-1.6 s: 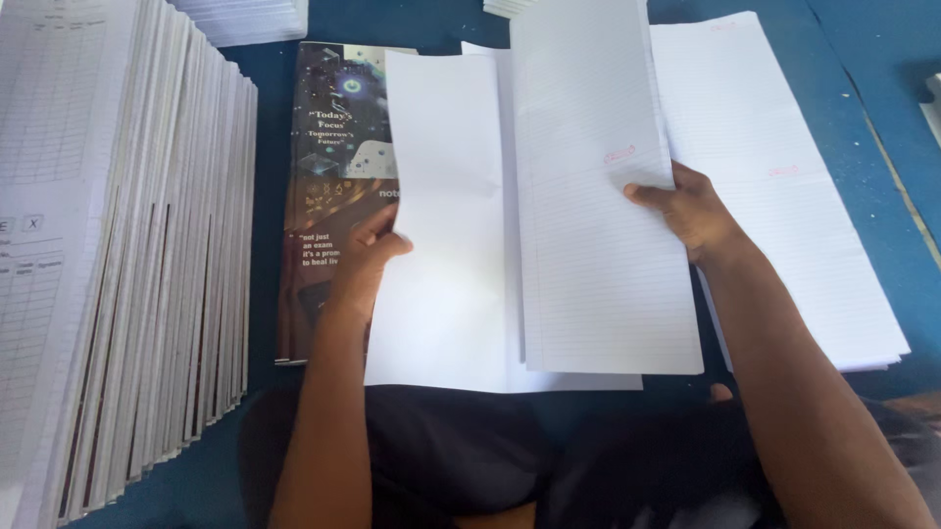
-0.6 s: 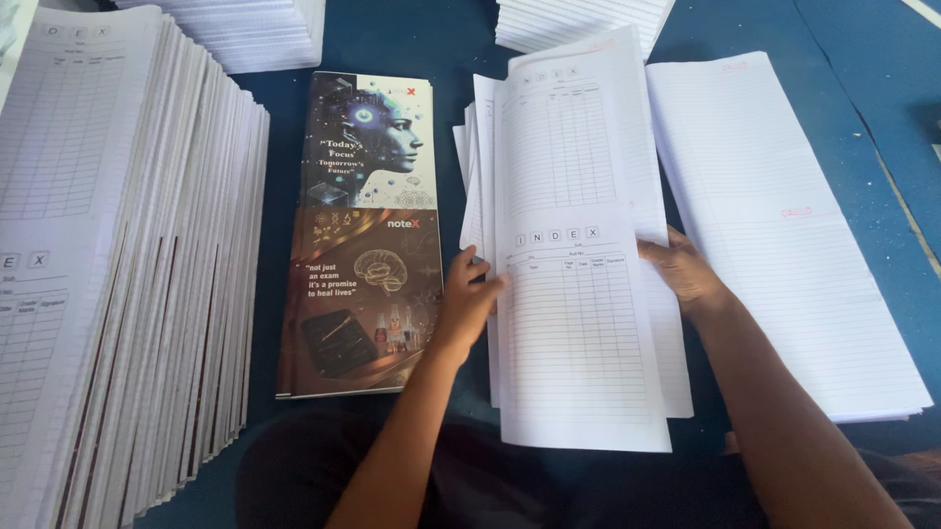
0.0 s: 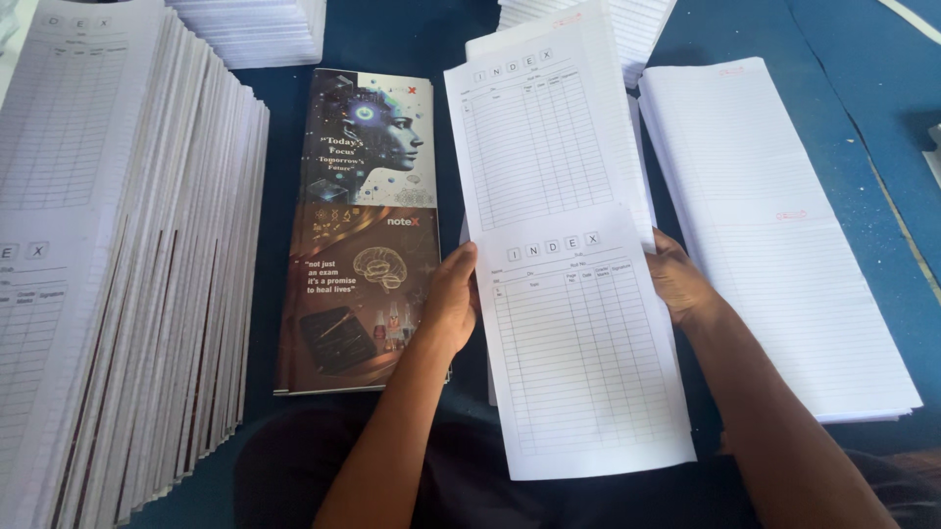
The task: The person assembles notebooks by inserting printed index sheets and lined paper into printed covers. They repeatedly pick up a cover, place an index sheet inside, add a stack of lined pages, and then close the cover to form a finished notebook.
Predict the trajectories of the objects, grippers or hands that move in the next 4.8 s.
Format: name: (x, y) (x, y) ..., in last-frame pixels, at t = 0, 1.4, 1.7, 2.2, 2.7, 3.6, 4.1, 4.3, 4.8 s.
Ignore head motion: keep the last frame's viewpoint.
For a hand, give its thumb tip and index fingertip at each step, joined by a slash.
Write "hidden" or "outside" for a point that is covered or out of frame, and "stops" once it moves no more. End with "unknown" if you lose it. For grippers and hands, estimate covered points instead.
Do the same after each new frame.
left hand: (473, 245)/(494, 244) (469, 243)/(495, 242) (467, 242)/(492, 241) (466, 242)/(493, 242) (470, 243)/(495, 243) (491, 248)/(502, 241) (497, 249)/(515, 241) (494, 248)/(513, 239) (504, 246)/(513, 242)
right hand: (613, 247)/(612, 228) (600, 266)/(599, 242) (601, 271)/(597, 248) (602, 263)/(601, 244) (601, 270)/(601, 247) (598, 265)/(582, 249) (643, 218)/(585, 220) (692, 216)/(610, 236) (595, 263)/(599, 248)

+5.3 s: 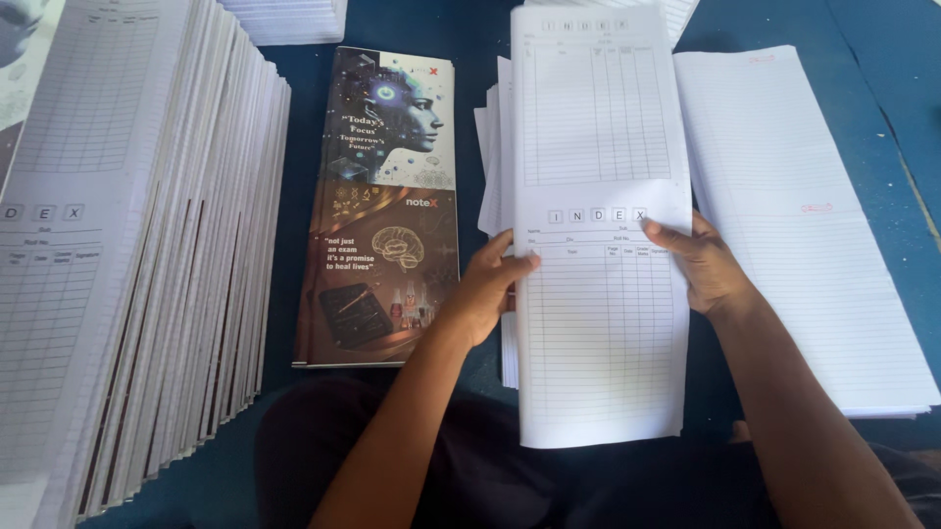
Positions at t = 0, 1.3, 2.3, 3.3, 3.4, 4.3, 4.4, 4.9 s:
white printed index sheet: (601, 220) (579, 236) (589, 227) stops
left hand: (540, 259)/(539, 239) (527, 264)/(524, 246) (547, 294)/(541, 289) (469, 286)/(428, 246) (472, 282)/(432, 241) (469, 277)/(411, 229) (466, 276)/(412, 219) (452, 255)/(446, 240)
right hand: (641, 224)/(644, 206) (607, 279)/(616, 271) (619, 270)/(628, 265) stops

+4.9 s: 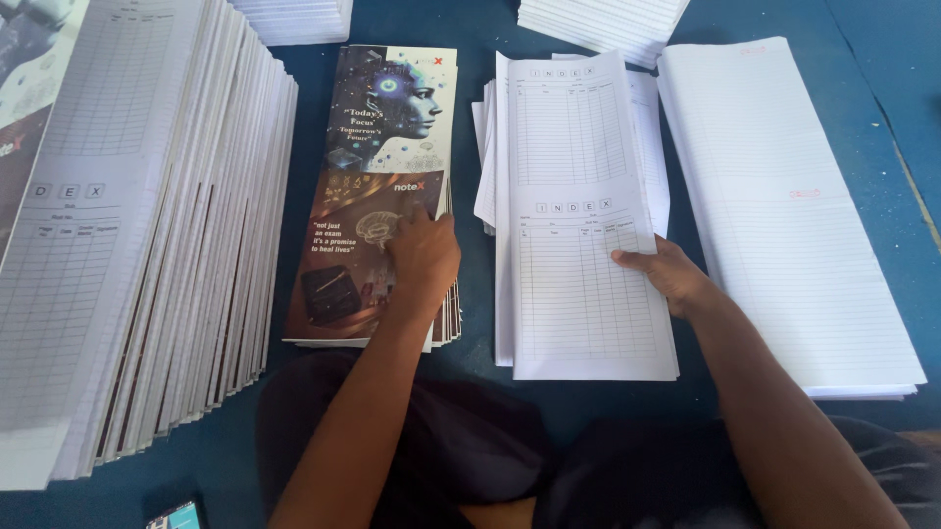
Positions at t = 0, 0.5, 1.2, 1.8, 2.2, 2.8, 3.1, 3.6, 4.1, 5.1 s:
white printed index sheet: (582, 210) (580, 210) (578, 210) (579, 210) (577, 210) (576, 211) (580, 206) (626, 191) (709, 154) (609, 193)
printed noteX notebook cover: (379, 182) (381, 173) (374, 165) (380, 182) (376, 158) (376, 152) (354, 142) (457, 168) (490, 187) (517, 196)
left hand: (448, 239)/(443, 225) (438, 255)/(433, 206) (443, 266)/(423, 188) (436, 253)/(428, 227) (425, 248)/(418, 190) (439, 248)/(423, 182) (430, 193)/(380, 115) (524, 249)/(459, 164) (566, 282)/(534, 206) (579, 302)/(577, 224)
right hand: (612, 252)/(621, 244) (612, 252)/(619, 242) (611, 251)/(619, 243) (608, 251)/(616, 242) (608, 251)/(618, 241) (604, 251)/(615, 239) (608, 248)/(615, 234) (658, 233)/(666, 211) (746, 209)/(757, 183) (598, 233)/(598, 217)

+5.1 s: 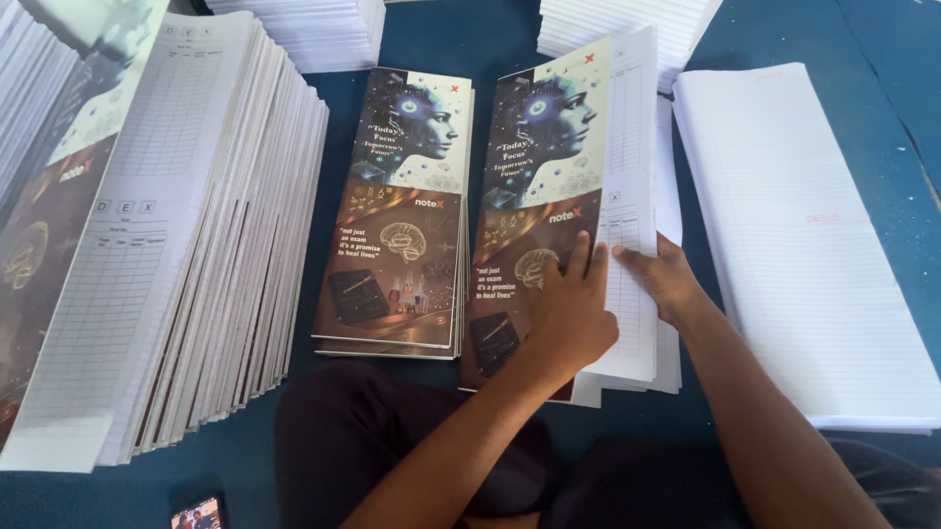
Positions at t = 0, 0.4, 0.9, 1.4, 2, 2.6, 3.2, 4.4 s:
printed noteX notebook cover: (540, 213) (546, 221) (545, 213) (551, 204) (552, 200) (551, 199) (553, 201) (564, 234)
left hand: (599, 316)/(597, 241) (535, 252)/(505, 226) (473, 231)/(486, 223) (474, 226)/(486, 212) (476, 226)/(489, 214) (478, 226)/(491, 214) (498, 235)/(491, 211) (522, 251)/(512, 234)
right hand: (618, 251)/(618, 236) (617, 257)/(614, 242) (612, 250)/(607, 235) (613, 261)/(609, 249) (615, 273)/(609, 257) (612, 281)/(607, 266) (619, 306)/(613, 275) (605, 273)/(603, 267)

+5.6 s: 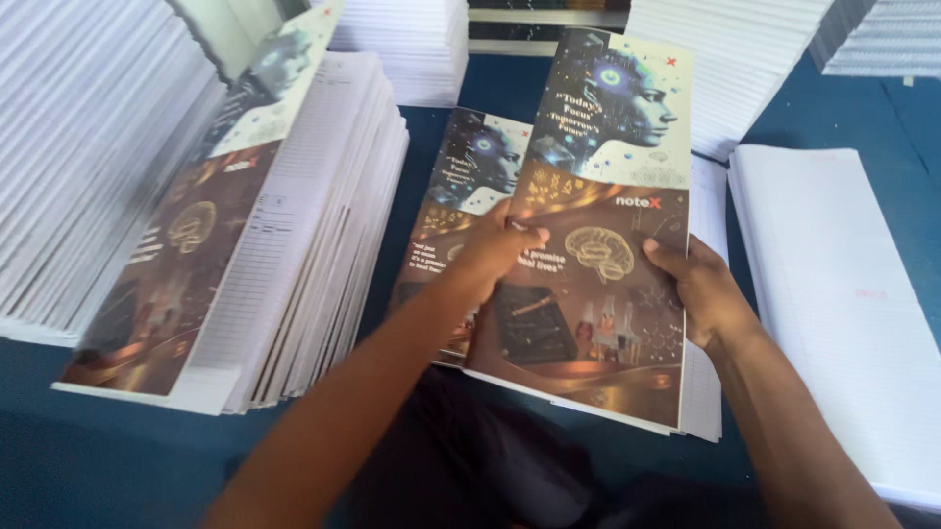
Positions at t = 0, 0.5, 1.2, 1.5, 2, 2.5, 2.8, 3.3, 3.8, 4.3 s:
printed noteX notebook cover: (600, 203) (411, 114) (126, 156) (166, 183) (200, 202) (231, 199) (240, 200) (239, 191) hidden hidden
left hand: (545, 234)/(533, 206) (365, 145)/(368, 117) (101, 184)/(114, 157) (138, 220)/(147, 206) (172, 243)/(179, 227) (199, 244)/(197, 245) (222, 243)/(186, 209) (455, 178)/(452, 146) (738, 233)/(734, 205) outside
right hand: (651, 245)/(645, 239) (507, 177)/(498, 157) (220, 211)/(237, 189) (248, 239)/(264, 224) (267, 265)/(286, 244) (291, 266)/(324, 250) (295, 261)/(341, 220) (530, 235)/(554, 212) (858, 295)/(864, 272) outside

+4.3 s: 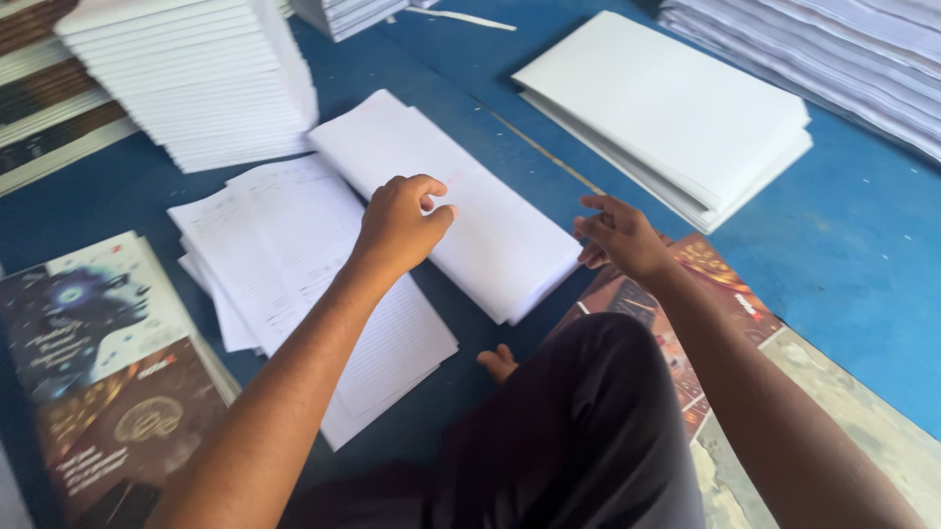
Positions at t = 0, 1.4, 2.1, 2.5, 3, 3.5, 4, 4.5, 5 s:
left hand: (450, 210)/(441, 191) (761, 302)/(770, 270) (763, 306)/(785, 280) (765, 317)/(796, 282) (748, 300)/(779, 270) (752, 272)/(767, 224) (705, 236)/(703, 195) (623, 206)/(611, 177) (482, 220)/(472, 190)
right hand: (580, 220)/(585, 201) (687, 342)/(690, 321) (718, 341)/(746, 313) (726, 349)/(747, 323) (707, 338)/(733, 307) (703, 318)/(726, 279) (697, 282)/(712, 250) (642, 226)/(660, 194) (548, 204)/(568, 164)

